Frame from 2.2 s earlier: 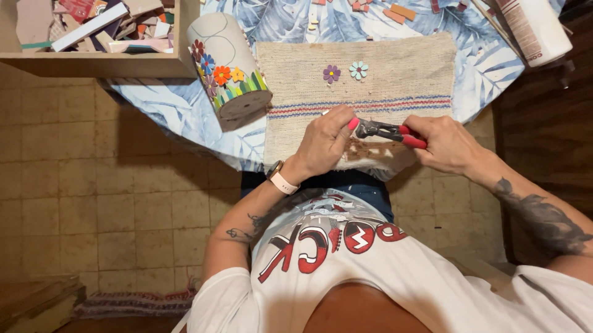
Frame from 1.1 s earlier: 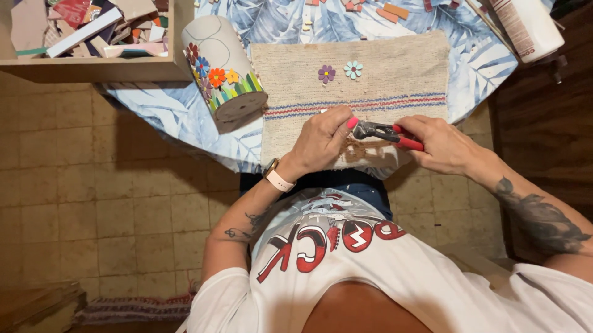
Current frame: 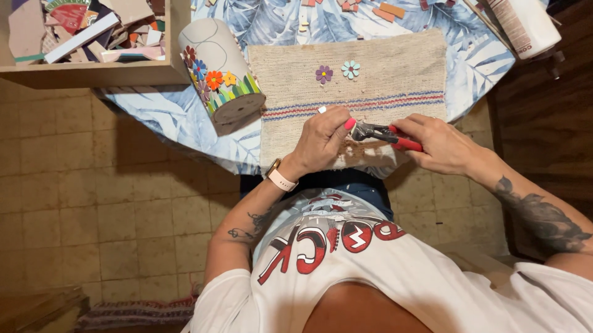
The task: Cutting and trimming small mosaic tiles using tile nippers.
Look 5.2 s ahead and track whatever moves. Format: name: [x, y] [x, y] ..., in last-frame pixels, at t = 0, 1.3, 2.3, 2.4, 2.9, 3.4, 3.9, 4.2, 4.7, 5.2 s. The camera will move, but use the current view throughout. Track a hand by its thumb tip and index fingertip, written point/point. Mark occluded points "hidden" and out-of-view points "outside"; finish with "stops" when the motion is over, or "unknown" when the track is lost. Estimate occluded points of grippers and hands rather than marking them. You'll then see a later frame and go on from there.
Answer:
left hand: [352, 122]/[345, 135] [351, 124]/[346, 136] [351, 122]/[347, 135] [350, 122]/[347, 133] [350, 127]/[354, 130] [344, 130]/[344, 134] [344, 131]/[342, 139] [347, 131]/[345, 140] [351, 133]/[349, 140] [345, 137]/[345, 137]
right hand: [408, 153]/[390, 128] [408, 155]/[396, 134] [408, 155]/[393, 132] [408, 154]/[392, 132] [407, 157]/[393, 133] [395, 164]/[384, 138] [396, 165]/[385, 137] [398, 166]/[388, 139] [400, 167]/[391, 148] [402, 163]/[388, 136]

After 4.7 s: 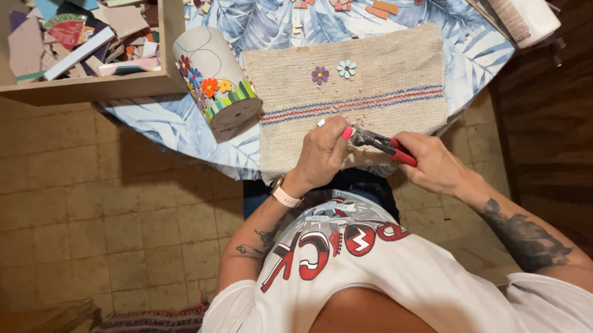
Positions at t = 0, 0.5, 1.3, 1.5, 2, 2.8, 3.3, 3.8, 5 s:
right hand: [401, 165]/[392, 147] [403, 161]/[388, 134] [402, 159]/[386, 134] [401, 159]/[386, 134] [406, 162]/[391, 145] [408, 162]/[393, 135] [409, 162]/[394, 133] [411, 160]/[398, 140] [412, 166]/[400, 149]

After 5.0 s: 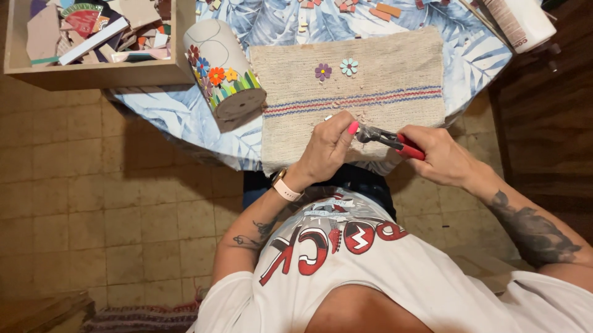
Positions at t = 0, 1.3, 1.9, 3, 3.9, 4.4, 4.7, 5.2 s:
red-handled tile nippers: [390, 140] [391, 144] [390, 144] [405, 97] [388, 78] [418, 80] [411, 77] [411, 77]
small cream tile piece: [358, 130] [357, 138] [357, 141] [350, 121] hidden hidden hidden hidden
left hand: [353, 126]/[354, 136] [354, 130]/[361, 134] [355, 134]/[362, 137] [342, 111]/[349, 124] [330, 106]/[334, 124] [320, 99]/[320, 123] [319, 88]/[316, 114] [293, 66]/[306, 72]
right hand: [409, 160]/[398, 143] [406, 162]/[394, 142] [404, 161]/[390, 139] [357, 121]/[371, 105] [365, 98]/[372, 86] [401, 94]/[431, 73] [373, 83]/[381, 57] [323, 54]/[322, 56]

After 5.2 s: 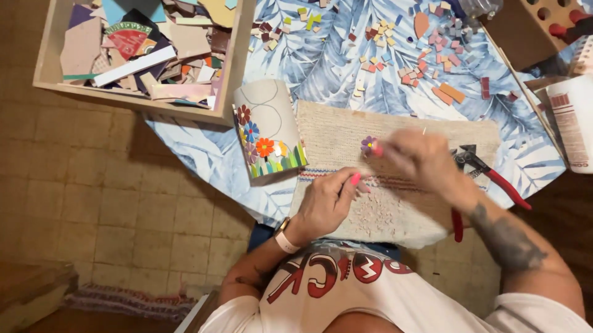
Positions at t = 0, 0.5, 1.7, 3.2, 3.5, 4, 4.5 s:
left hand: [356, 175]/[367, 179] [357, 177]/[359, 182] [355, 171]/[349, 182] [355, 174]/[351, 181] [356, 174]/[351, 182] [355, 176]/[349, 184] [355, 179]/[352, 181]
right hand: [384, 150]/[383, 152] [374, 82]/[371, 79] [369, 89]/[360, 80] [366, 95]/[366, 81] [369, 94]/[369, 81] [366, 90]/[365, 82] [346, 74]/[349, 63]

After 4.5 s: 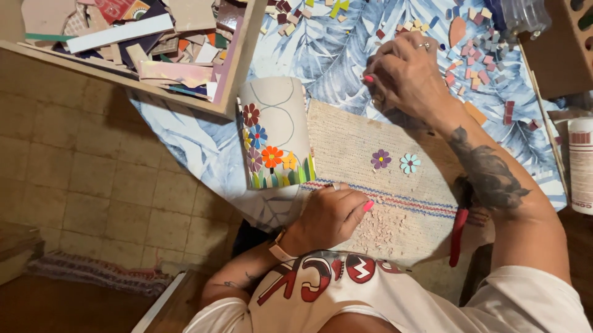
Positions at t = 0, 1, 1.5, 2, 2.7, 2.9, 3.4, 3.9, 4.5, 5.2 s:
red-handled tile nippers: [462, 205] [462, 205] [462, 205] [462, 205] [462, 205] [482, 210] [491, 198] [501, 187] [532, 197] [538, 195]
left hand: [365, 206]/[362, 206] [352, 250]/[360, 234] [350, 252]/[355, 238] [359, 250]/[357, 241] [373, 269]/[366, 251] [390, 305]/[378, 283] [318, 215]/[320, 215] outside [288, 20]/[268, 17] outside
right hand: [367, 80]/[373, 68] [359, 89]/[378, 82] [375, 189]/[386, 190] [341, 35]/[363, 33] [430, 216]/[429, 217] [465, 229]/[473, 239] [487, 223]/[492, 232] [512, 222]/[498, 230] [550, 241]/[526, 244] [561, 236]/[530, 242]

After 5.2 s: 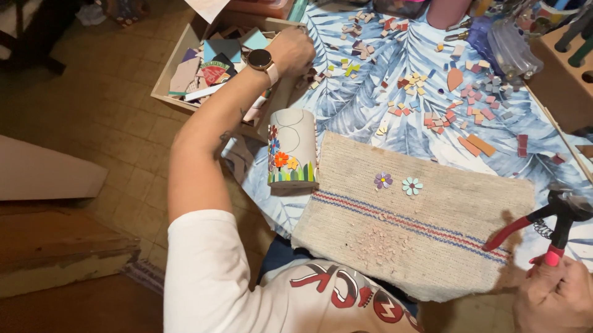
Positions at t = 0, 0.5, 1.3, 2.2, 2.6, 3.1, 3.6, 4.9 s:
red-handled tile nippers: [550, 217] [547, 217] [550, 231] [484, 274] [456, 266] [476, 288] outside [363, 293]
small cream square tile: hidden hidden [343, 73] [318, 259] [300, 260] [349, 267] [370, 269] [355, 250]
left hand: [304, 57]/[298, 60] [317, 79]/[315, 76] [342, 71]/[344, 74] [317, 259]/[319, 264] [304, 256]/[302, 266] [343, 272]/[347, 266] [365, 259]/[363, 238] [353, 243]/[347, 247]
right hand: [561, 251]/[537, 263] [556, 250]/[538, 264] [549, 260]/[538, 265] [484, 248]/[491, 232] [466, 246]/[480, 236] [471, 247]/[478, 242] [357, 273]/[374, 292] [413, 294]/[417, 267]

